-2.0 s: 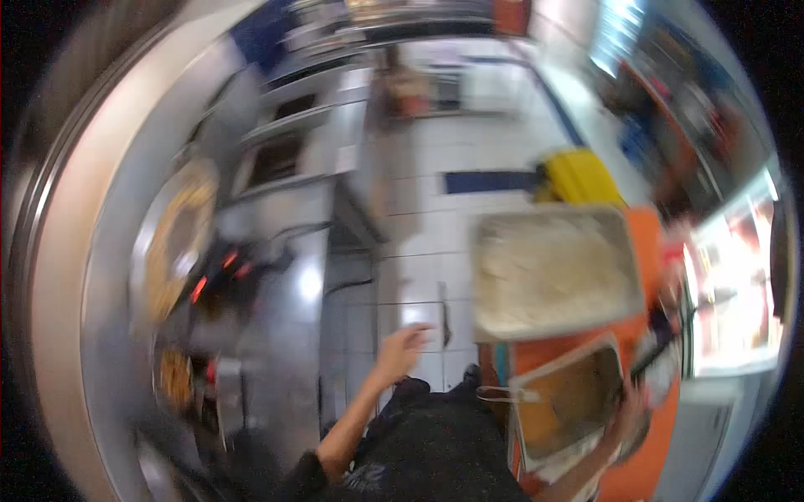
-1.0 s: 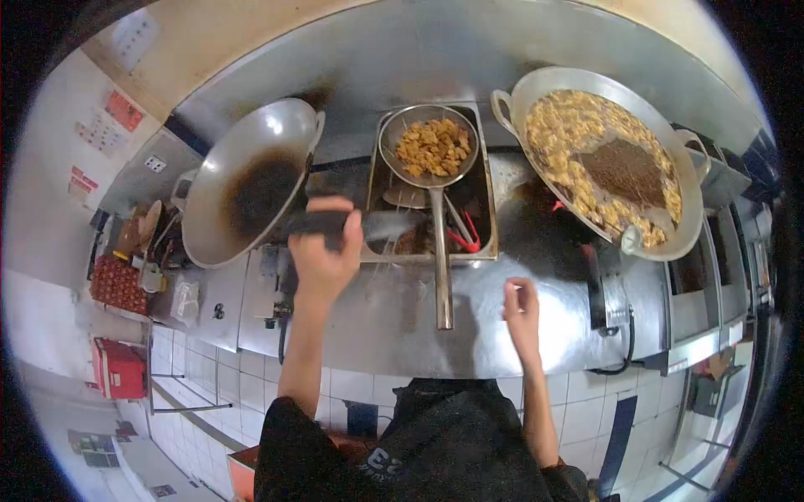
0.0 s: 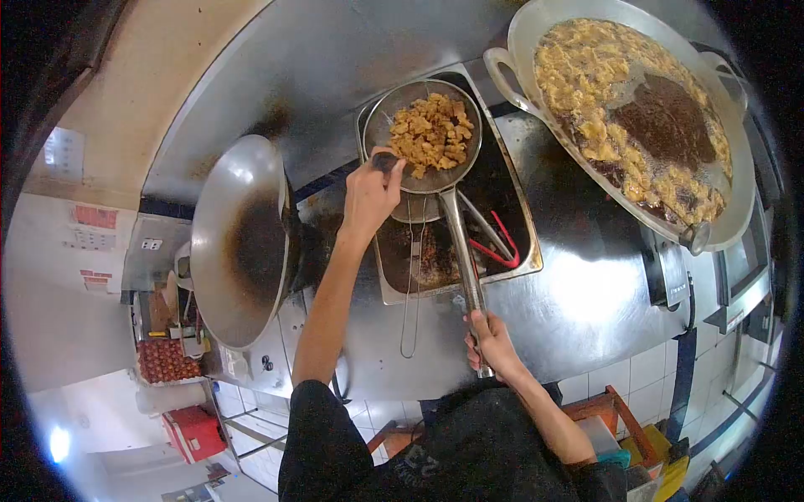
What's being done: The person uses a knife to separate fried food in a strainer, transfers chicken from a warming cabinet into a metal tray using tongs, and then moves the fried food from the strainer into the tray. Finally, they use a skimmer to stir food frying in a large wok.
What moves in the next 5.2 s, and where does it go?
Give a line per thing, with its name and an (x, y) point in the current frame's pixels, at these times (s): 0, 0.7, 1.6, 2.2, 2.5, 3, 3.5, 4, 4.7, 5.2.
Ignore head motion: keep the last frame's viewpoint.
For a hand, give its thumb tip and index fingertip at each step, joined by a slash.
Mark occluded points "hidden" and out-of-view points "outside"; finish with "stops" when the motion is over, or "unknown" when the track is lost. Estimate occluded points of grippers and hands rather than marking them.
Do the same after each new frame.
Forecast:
black kitchen knife: (392, 164) (366, 228) (317, 222) (306, 205) (331, 216) (327, 217) (330, 216) (369, 193) (398, 183) (347, 188)
long-handled mesh strainer with fried food: (422, 137) (423, 140) (426, 140) (428, 140) (447, 156) (452, 160) (450, 161) stops
left hand: (401, 161)/(392, 160) (379, 228)/(374, 215) (321, 216)/(315, 214) (307, 203)/(302, 201) (338, 231)/(327, 218) (327, 216)/(319, 216) (335, 235)/(323, 222) (373, 212)/(367, 198) (397, 197)/(397, 178) (335, 178)/(338, 182)
right hand: (474, 308)/(467, 319) (462, 326)/(454, 335) (414, 316)/(412, 324) (401, 293)/(405, 306) (427, 337)/(436, 337) (439, 336)/(447, 336) (439, 335)/(449, 339) (443, 328)/(451, 334) (455, 329)/(463, 333) (444, 335)/(454, 339)

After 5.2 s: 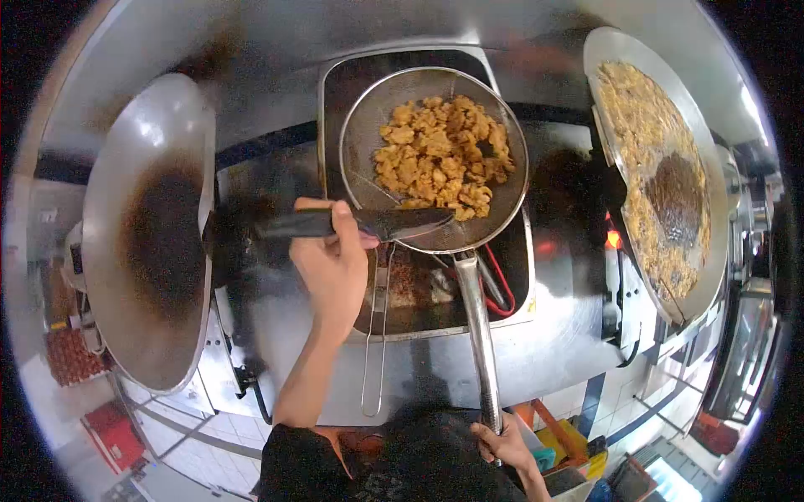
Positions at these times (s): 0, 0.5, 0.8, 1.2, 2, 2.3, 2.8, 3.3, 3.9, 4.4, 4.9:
black kitchen knife: (364, 225) (403, 283) (405, 295) (406, 317) (400, 314) (472, 288) (369, 310) (392, 242) (388, 233) (298, 234) (336, 270)
long-handled mesh strainer with fried food: (433, 161) (425, 163) (425, 165) (426, 169) (453, 171) (466, 172) (463, 176) (462, 167) (448, 171) (431, 176) (425, 178)
left hand: (342, 199)/(342, 205) (393, 326)/(414, 307) (381, 344)/(414, 326) (387, 377)/(411, 362) (437, 284)/(440, 263) (490, 280)/(501, 258) (404, 290)/(395, 268) (422, 229)/(415, 204) (396, 260)/(409, 236) (303, 227)/(287, 222) (344, 327)/(355, 296)
right hand: (472, 425)/(482, 428) (461, 426)/(470, 431) (464, 430)/(474, 437) (466, 439)/(476, 447) (484, 452)/(493, 459) (492, 454)/(498, 454) (491, 458)/(492, 456) (494, 453)/(498, 454) (480, 458)/(491, 461) (470, 459)/(480, 463) (463, 460)/(474, 463)

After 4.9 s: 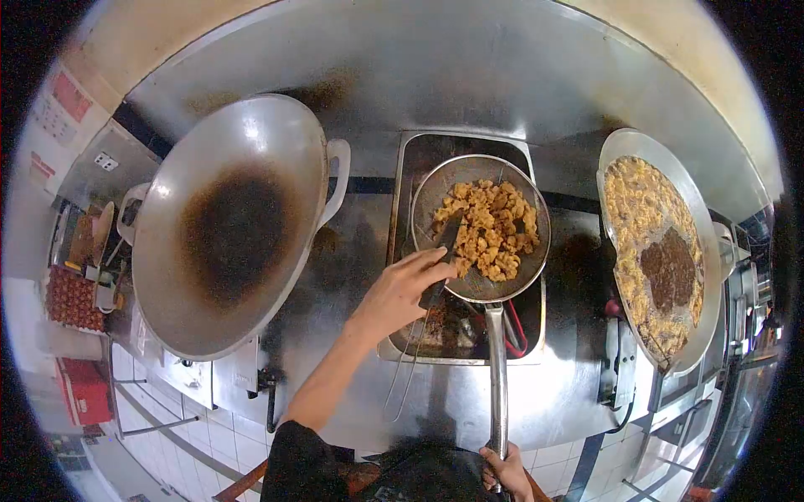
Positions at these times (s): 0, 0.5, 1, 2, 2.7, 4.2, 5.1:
black kitchen knife: (440, 255) (430, 289) (427, 326) hidden hidden hidden hidden
long-handled mesh strainer with fried food: (480, 228) (477, 234) (515, 226) hidden hidden hidden hidden
left hand: (431, 296)/(451, 269) (414, 349)/(438, 329) (471, 380)/(460, 371) unknown
right hand: (479, 448)/(488, 453) (475, 458)/(480, 465) (558, 436)/(542, 449) unknown

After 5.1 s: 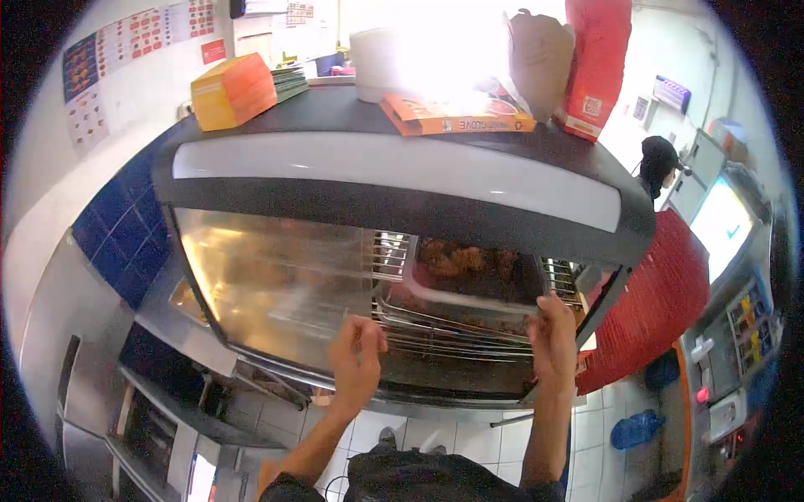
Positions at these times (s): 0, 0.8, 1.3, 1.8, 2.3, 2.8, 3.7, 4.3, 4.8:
deep rectangular metal tray: (477, 274) (487, 426) (471, 477) outside hidden hidden hidden hidden outside
reddish fried chicken piece: hidden (504, 430) outside hidden hidden hidden hidden hidden outside
fried chicken drumstick: hidden (525, 384) (501, 447) outside hidden hidden hidden hidden outside
left hand: (378, 323)/(383, 328) (445, 442)/(443, 428) (421, 495)/(416, 496) unknown
right hand: (542, 296)/(541, 295) (533, 431)/(526, 425) (510, 457)/(505, 454) outside unknown

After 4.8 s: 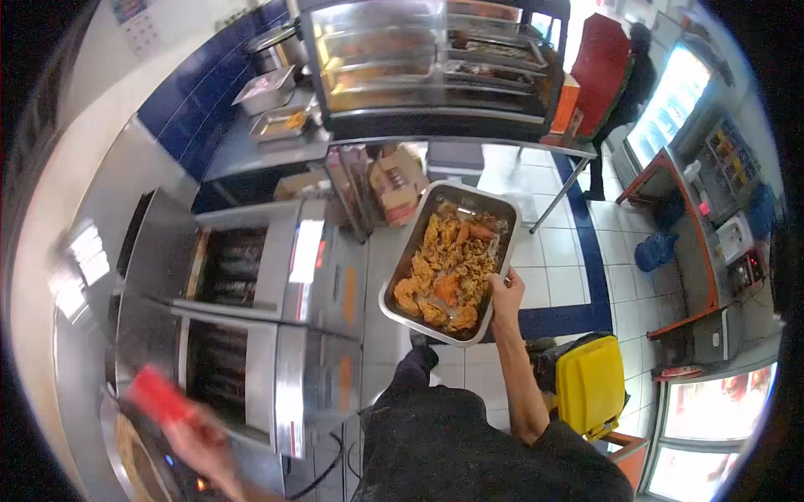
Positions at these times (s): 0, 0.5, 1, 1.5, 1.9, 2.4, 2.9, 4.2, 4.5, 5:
red-handled metal tongs: (126, 351) (486, 191) (520, 134) (502, 112) (482, 43) (503, 83) (502, 93) (496, 87) (489, 45) (496, 79)
deep rectangular metal tray: (450, 264) (551, 166) (554, 121) (532, 108) (517, 103) (524, 100) (516, 95) (515, 102) (520, 99) (529, 99)
reddish fried chicken piece: (446, 289) (529, 196) (531, 141) (528, 93) (495, 32) (520, 39) stops
fried chicken drumstick: (479, 231) (569, 187) (557, 139) (541, 127) (528, 124) (531, 120) (525, 93) (513, 81) (499, 47) (507, 42)
left hand: (170, 413)/(187, 409) (464, 183)/(457, 198) (518, 114)/(505, 126) (497, 96)/(492, 110) (485, 39)/(473, 39) (498, 70)/(490, 64) (495, 84)/(487, 77) (490, 74)/(486, 82) (486, 38)/(490, 50) (493, 65)/(484, 59)
right hand: (491, 272)/(491, 264) (568, 184)/(567, 184) (570, 132)/(569, 135) (553, 115)/(553, 115) (539, 110)/(539, 110) (543, 108)/(544, 107) (536, 101)/(534, 100) (538, 111)/(538, 110) (542, 107)/(543, 107) (548, 106)/(548, 106)

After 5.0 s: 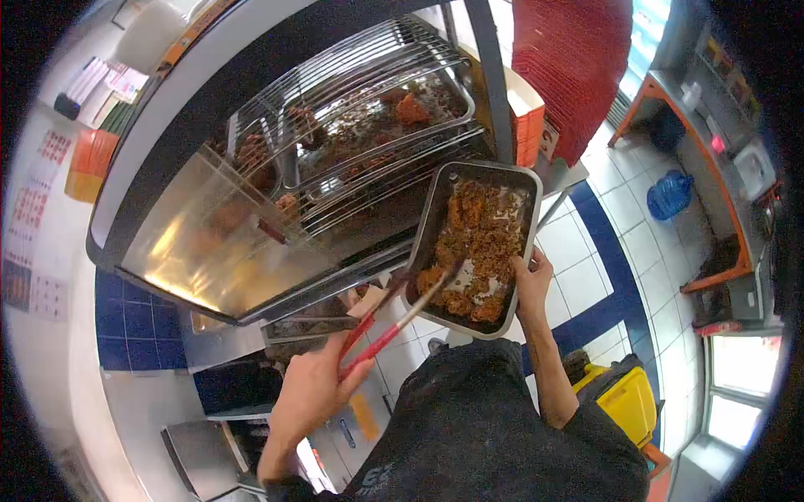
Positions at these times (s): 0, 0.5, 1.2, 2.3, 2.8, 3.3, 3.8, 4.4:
red-handled metal tongs: (394, 314) (382, 309) (339, 246) (367, 325) (361, 341) (372, 314) (310, 201) (369, 345)
deep rectangular metal tray: (474, 248) (465, 244) (449, 246) (448, 248) (454, 243) (448, 245) (447, 254) (450, 252)
golden fried chicken piece: (431, 279) (434, 246) (385, 160) (363, 117) (363, 117) (363, 117) hidden hidden
golden fried chicken piece: hidden hidden (426, 264) (415, 253) (419, 252) (389, 232) (354, 128) (354, 128)
small fried chicken piece: hidden hidden hidden (423, 305) (408, 284) (414, 281) (415, 296) (425, 305)
left hand: (369, 362)/(348, 330) (357, 352)/(343, 331) (313, 320)/(317, 308) (342, 366)/(327, 331) (346, 385)/(324, 362) (344, 366)/(348, 362) (297, 236)/(306, 247) (334, 380)/(318, 362)
right hand: (514, 255)/(513, 245) (507, 250)/(507, 240) (500, 251)/(497, 237) (496, 250)/(496, 234) (491, 259)/(492, 246) (488, 257)/(490, 245) (494, 263)/(494, 251) (492, 255)/(491, 242)

